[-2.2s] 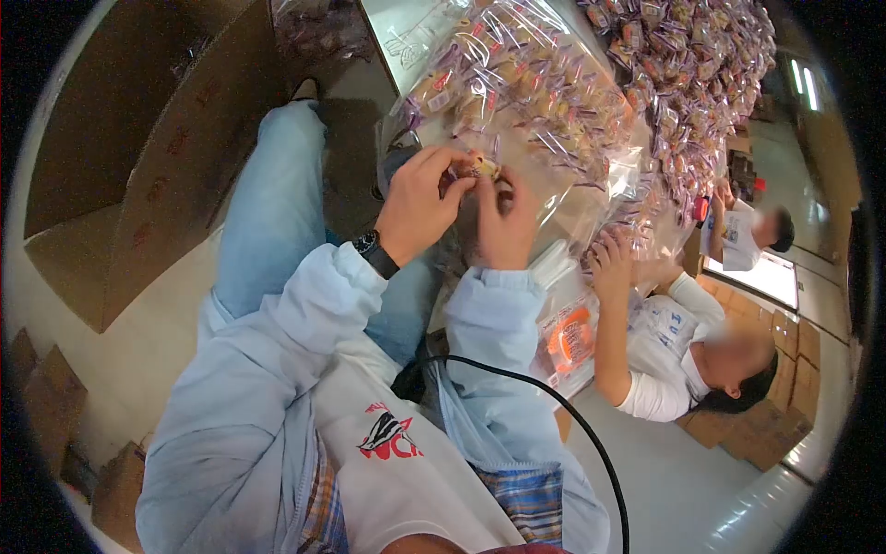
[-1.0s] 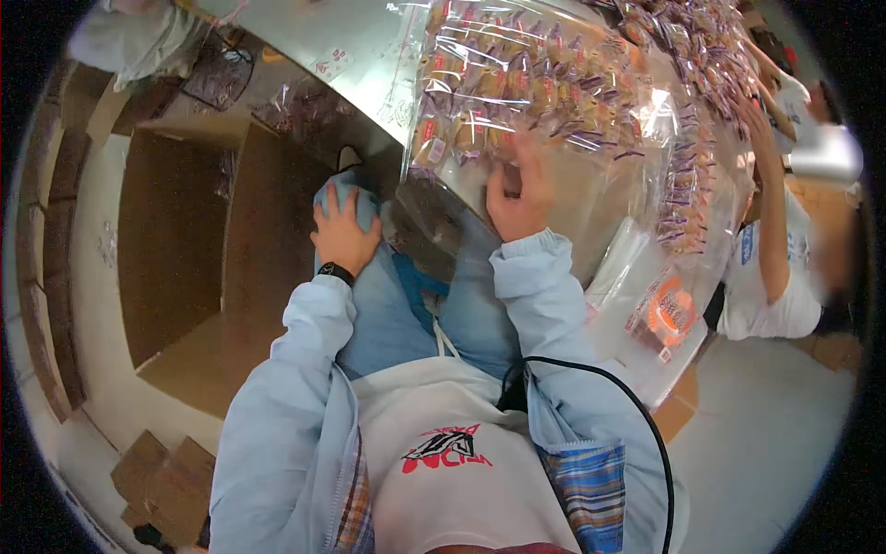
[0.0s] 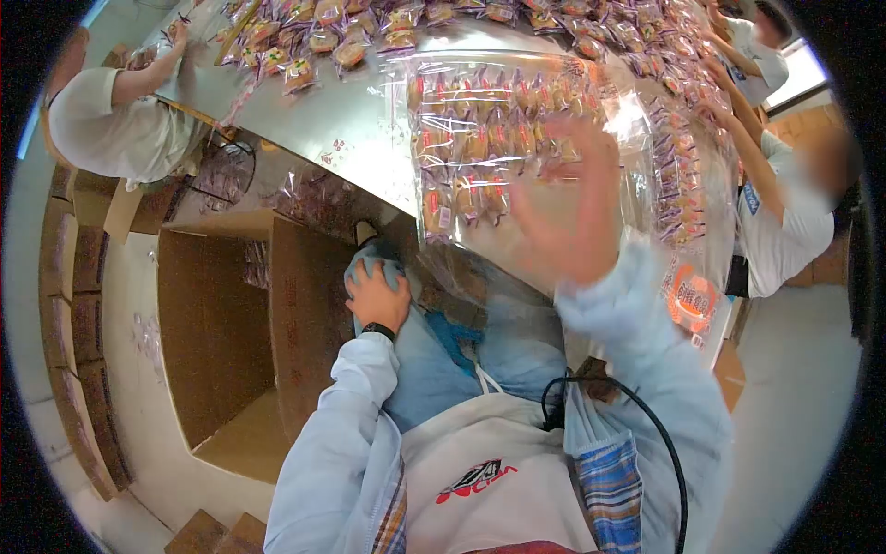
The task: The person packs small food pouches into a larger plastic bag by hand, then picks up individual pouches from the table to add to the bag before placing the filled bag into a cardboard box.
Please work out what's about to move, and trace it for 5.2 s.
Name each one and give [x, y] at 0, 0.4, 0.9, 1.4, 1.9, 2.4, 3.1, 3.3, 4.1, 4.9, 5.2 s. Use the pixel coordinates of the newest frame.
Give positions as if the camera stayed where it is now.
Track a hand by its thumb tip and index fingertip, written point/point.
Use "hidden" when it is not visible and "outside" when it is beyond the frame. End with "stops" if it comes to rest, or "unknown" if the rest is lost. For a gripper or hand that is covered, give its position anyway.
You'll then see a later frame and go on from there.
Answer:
large clear plastic bag of pouches: [512, 159] [512, 159] [512, 159] [512, 159] [512, 159] [512, 159] [512, 159] [512, 159] [506, 141] [513, 150] [513, 150]
handful of purple-edged pastry pouches: hidden hidden hidden hidden [432, 12] [486, 6] [580, 275] [573, 263] [561, 225] [506, 350] [494, 355]
purple-edged pastry pouch: hidden hidden hidden hidden hidden hidden hidden hidden hidden [530, 214] [522, 198]
left hand: [400, 279]/[378, 263] [401, 273]/[381, 260] [401, 263]/[380, 255] [403, 266]/[382, 257] [404, 266]/[383, 256] [404, 267]/[383, 257] [432, 296]/[430, 287] [492, 280]/[486, 261] [531, 228]/[506, 203] [516, 221]/[511, 210] [521, 234]/[526, 224]
right hand: [515, 184]/[544, 122] [403, 45]/[407, 2] [397, 46]/[395, 6] [430, 27]/outside [437, 16]/outside outside [579, 299]/[569, 234] [563, 285]/[570, 217] [554, 247]/[566, 207] [505, 364]/[492, 328] [490, 381]/[473, 342]

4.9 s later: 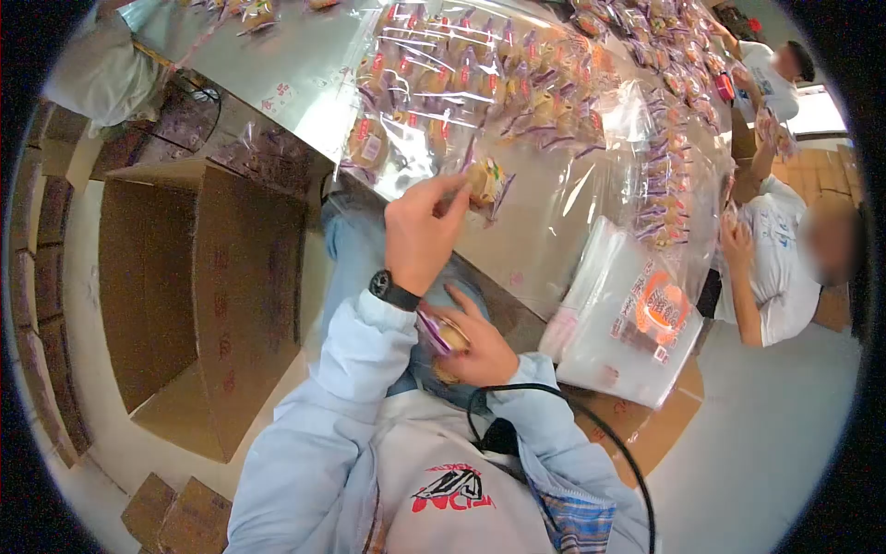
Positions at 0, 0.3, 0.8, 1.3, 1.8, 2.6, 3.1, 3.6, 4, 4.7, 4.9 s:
large clear plastic bag of pouches: [473, 118] [473, 118] [473, 118] [473, 118] [473, 118] [473, 118] [473, 118] [488, 108] [491, 114] stops
handful of purple-edged pastry pouches: [443, 339] [429, 344] [556, 298] [539, 223] [538, 223] [556, 217] [517, 208] [520, 227] [507, 214] [499, 210] [513, 193]
purple-edged pastry pouch: [486, 184] [477, 163] [482, 196] [479, 185] [487, 180] [495, 160] [485, 140] [490, 143] hidden hidden hidden
left hand: [467, 190]/[463, 176] [470, 207]/[478, 195] [471, 213]/[454, 167] [459, 223]/[470, 205] [491, 205]/[463, 187] [490, 199]/[498, 186] [492, 187]/[495, 165] [488, 155]/[489, 125] [475, 170]/[492, 143] [471, 162]/[484, 135] [476, 160]/[489, 140]
right hand: [441, 355]/[429, 312] [422, 372]/[406, 325] [534, 323]/[563, 278] [527, 253]/[558, 185] [522, 247]/[553, 196] [539, 231]/[581, 194] [499, 234]/[524, 182] [509, 251]/[524, 207] [493, 219]/[515, 185] [484, 215]/[500, 183] [504, 203]/[524, 168]

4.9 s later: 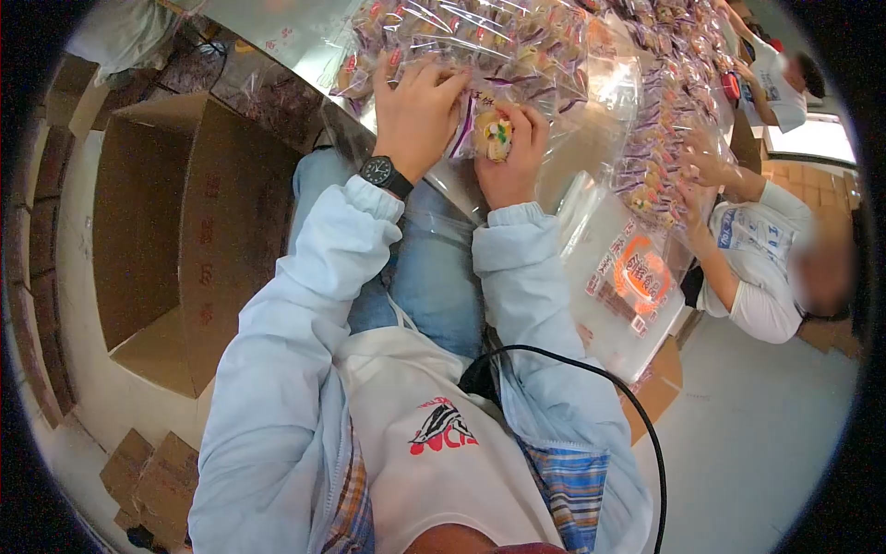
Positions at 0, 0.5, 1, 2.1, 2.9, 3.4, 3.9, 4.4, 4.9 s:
large clear plastic bag of pouches: [471, 62] [474, 63] [475, 65] [471, 58] [460, 69] [481, 82] stops
handful of purple-edged pastry pouches: [490, 130] [491, 132] [512, 143] [533, 95] [632, 129] [513, 160] [509, 141] [482, 145] [491, 136]
left hand: [455, 95]/[469, 78] [463, 116]/[480, 78] [484, 117]/[487, 95] [508, 164]/[515, 123] [504, 132]/[526, 116] [487, 129]/[507, 96] [480, 109]/[482, 89] [472, 109]/[473, 90] [466, 106]/[468, 86]
right hand: [482, 141]/[500, 105] [470, 151]/[494, 106] [504, 163]/[524, 133] [537, 104]/[542, 70] [580, 114]/[611, 95] [484, 169]/[513, 140] [487, 144]/[521, 119] [507, 134]/[519, 128] [479, 155]/[504, 131]

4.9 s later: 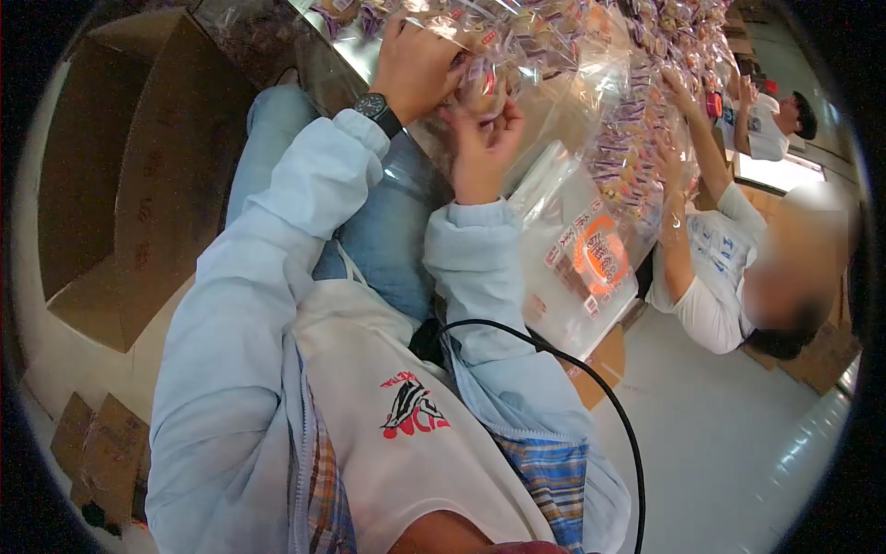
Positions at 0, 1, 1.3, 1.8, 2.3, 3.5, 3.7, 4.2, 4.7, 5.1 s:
large clear plastic bag of pouches: [478, 35] [477, 32] [480, 33] [482, 36] [476, 24] [474, 33] [470, 29] [466, 27] [453, 23] [462, 22]
handful of purple-edged pastry pouches: [480, 90] [513, 94] [492, 80] [485, 82] [498, 73] [502, 94] [498, 84] [497, 69] [494, 57] [504, 58]
left hand: [459, 58]/[467, 38] [459, 55]/[462, 39] [448, 65]/[462, 40] [455, 97]/[482, 51] [465, 86]/[494, 53] [462, 90]/[485, 59] [451, 79]/[477, 55] [446, 69]/[479, 44] [447, 56]/[466, 31] [471, 79]/[494, 49]
right hand: [465, 106]/[494, 88] [520, 115]/[539, 102] [516, 105]/[533, 102] [474, 90]/[511, 58] [481, 79]/[511, 50] [483, 102]/[517, 86] [479, 95]/[517, 78] [479, 84]/[502, 63] [472, 90]/[500, 68] [488, 100]/[526, 81]

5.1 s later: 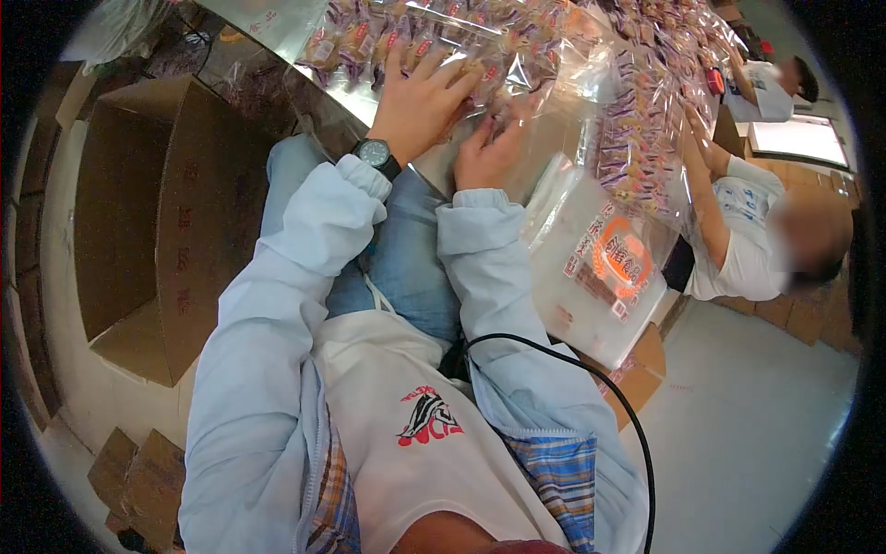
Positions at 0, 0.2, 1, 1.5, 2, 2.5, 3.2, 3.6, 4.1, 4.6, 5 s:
left hand: [462, 102]/[477, 69] [473, 104]/[480, 70] [373, 207]/[380, 196] [419, 177]/[424, 164] [391, 184]/[369, 219] [315, 198]/[293, 229] [317, 199]/[302, 165] [318, 167]/[307, 142] [314, 137]/[310, 145] [329, 175]/[324, 167] [329, 149]/[322, 148]
right hand: [482, 119]/[515, 95] [482, 112]/[519, 93] [471, 145]/[508, 127] [459, 142]/[503, 117] [458, 148]/[505, 115] [554, 161]/[526, 177] [628, 36]/[620, 36] outside outside outside outside

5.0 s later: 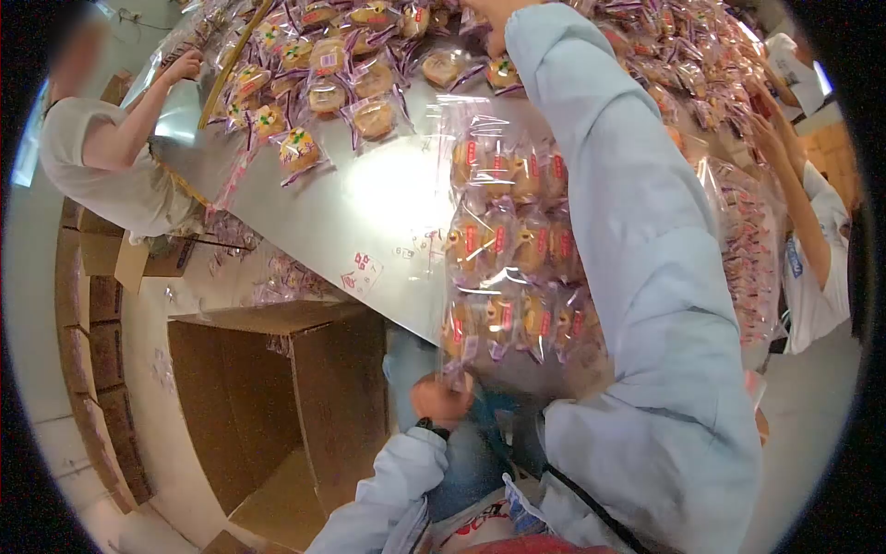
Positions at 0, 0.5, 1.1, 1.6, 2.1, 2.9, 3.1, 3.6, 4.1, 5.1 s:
large clear plastic bag of pouches: [515, 263] [515, 263] [515, 263] [515, 263] [515, 263] [547, 263] [545, 261] [548, 263] [546, 264] [548, 271]
handful of purple-edged pastry pouches: hidden [673, 119] [749, 338] [701, 312] [701, 309] [701, 319] [702, 321] [704, 313] stops
left hand: [467, 375]/[459, 375] [467, 381]/[457, 388] [463, 411]/[450, 424] [485, 456]/[474, 472] [511, 384]/[489, 361] [545, 360]/[549, 329] [540, 350]/[538, 323] [541, 343]/[535, 327] [541, 342]/[543, 318] [551, 346]/[552, 318]
right hand: [497, 47]/outside [661, 128]/[649, 35] [730, 344]/[777, 303] [689, 309]/[729, 275] [685, 309]/[728, 278] [689, 316]/[733, 285] [690, 317]/[734, 285] [685, 313]/[734, 282] stops

